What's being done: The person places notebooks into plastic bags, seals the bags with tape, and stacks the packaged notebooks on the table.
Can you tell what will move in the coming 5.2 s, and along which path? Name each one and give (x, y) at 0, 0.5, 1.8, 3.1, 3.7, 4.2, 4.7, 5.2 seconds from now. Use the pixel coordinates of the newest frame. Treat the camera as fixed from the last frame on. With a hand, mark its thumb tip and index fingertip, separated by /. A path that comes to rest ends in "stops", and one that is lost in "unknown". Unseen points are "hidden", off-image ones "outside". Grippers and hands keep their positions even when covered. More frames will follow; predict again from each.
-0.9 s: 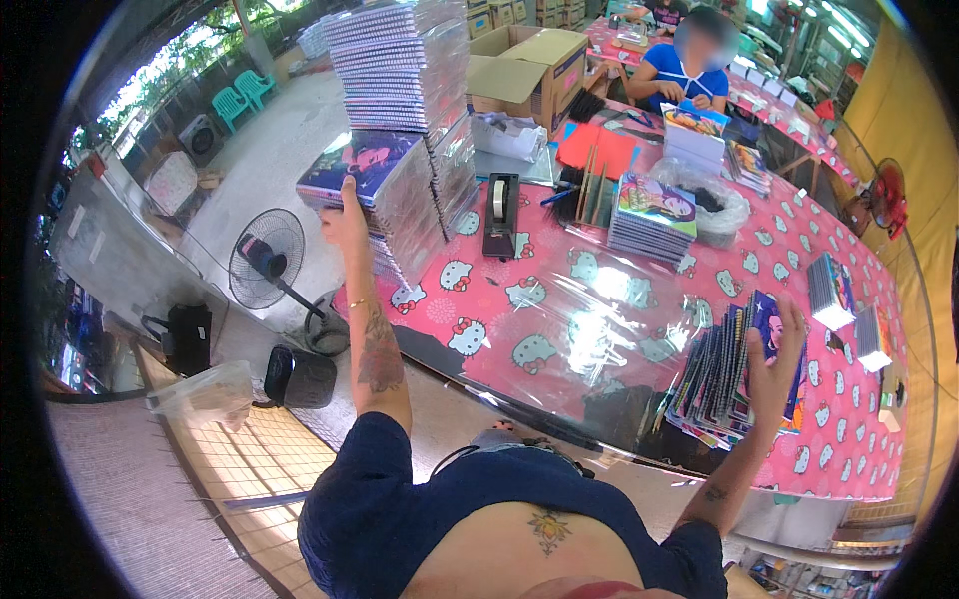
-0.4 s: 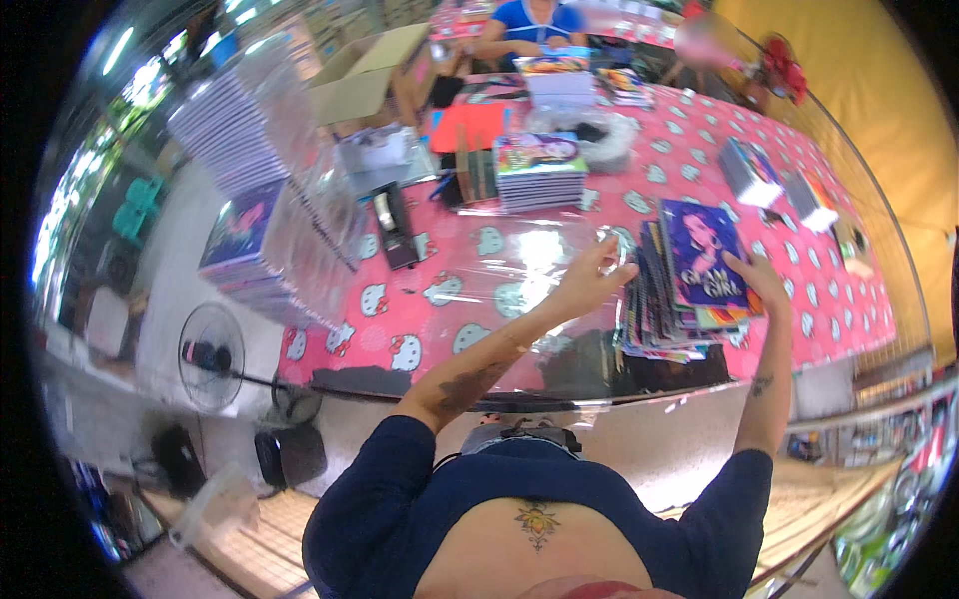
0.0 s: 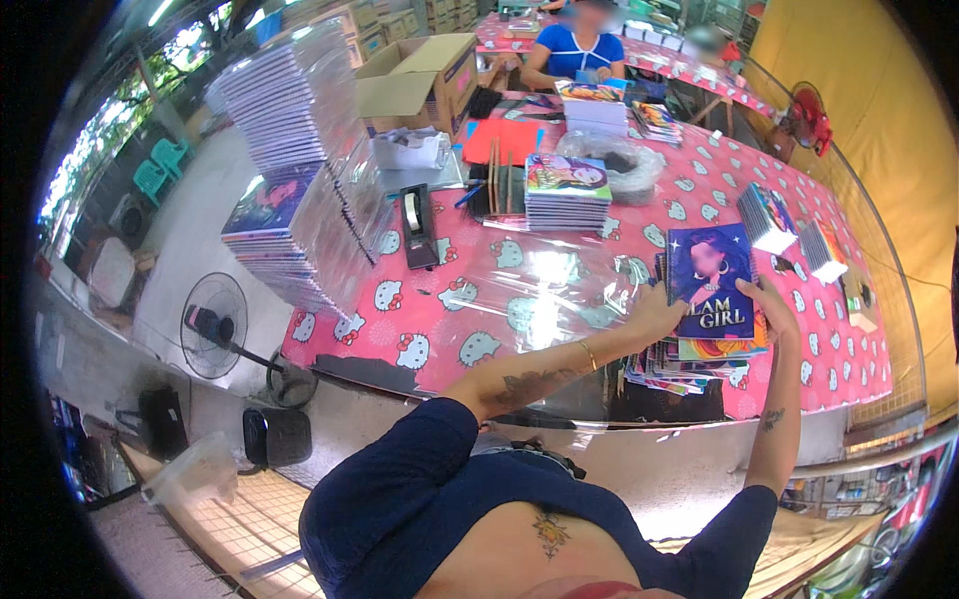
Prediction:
bunch of spiral notebooks with purple front and blue back: (710, 282) (729, 245) (349, 322) (532, 314) stops
clear plastic wrapping sheet: (542, 299) (542, 299) (542, 299) (542, 299) (529, 336) (532, 330) (533, 332) (529, 326)
left hand: (681, 304)/(668, 297) (652, 301)/(672, 257) (352, 350)/(323, 322) (505, 298)/(483, 308) (475, 362)/(473, 352) (468, 369)/(459, 366) (471, 353)/(463, 355) (462, 275)/(463, 279)
right hand: (741, 280)/(738, 277) (766, 246)/(755, 247) (368, 334)/(371, 284) (574, 319)/(570, 325) (552, 391)/(550, 383) (552, 391)/(559, 387) (566, 401)/(564, 404) (606, 327)/(604, 328)

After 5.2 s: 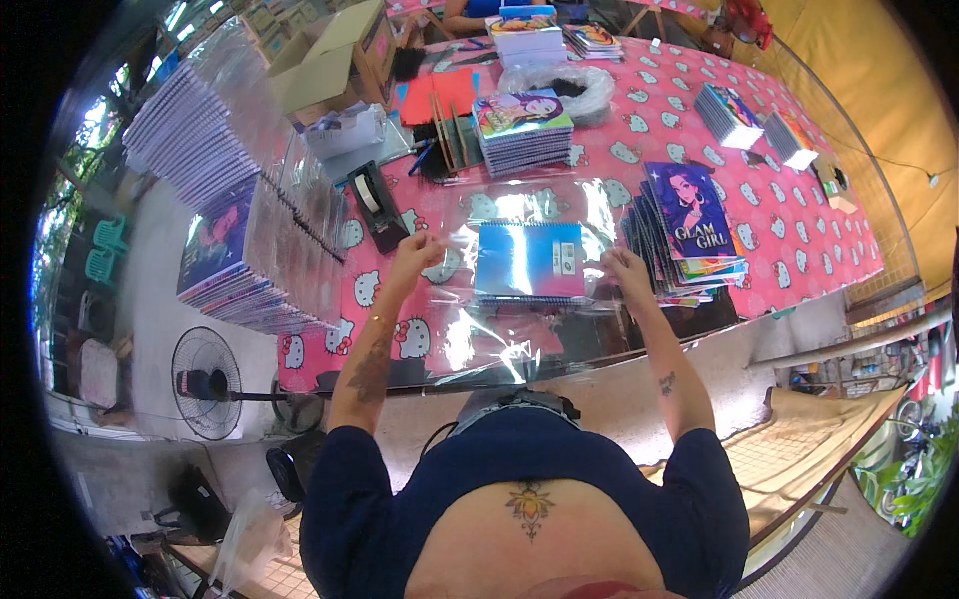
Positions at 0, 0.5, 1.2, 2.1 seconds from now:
clear plastic wrapping sheet: (521, 276) (524, 260) (535, 260) (530, 270)
left hand: (441, 243)/(442, 247) (464, 256)/(465, 259) (520, 200)/(524, 192) (526, 247)/(528, 239)
right hand: (603, 258)/(601, 260) (592, 260)/(587, 269) (505, 326)/(510, 291) (500, 323)/(507, 289)

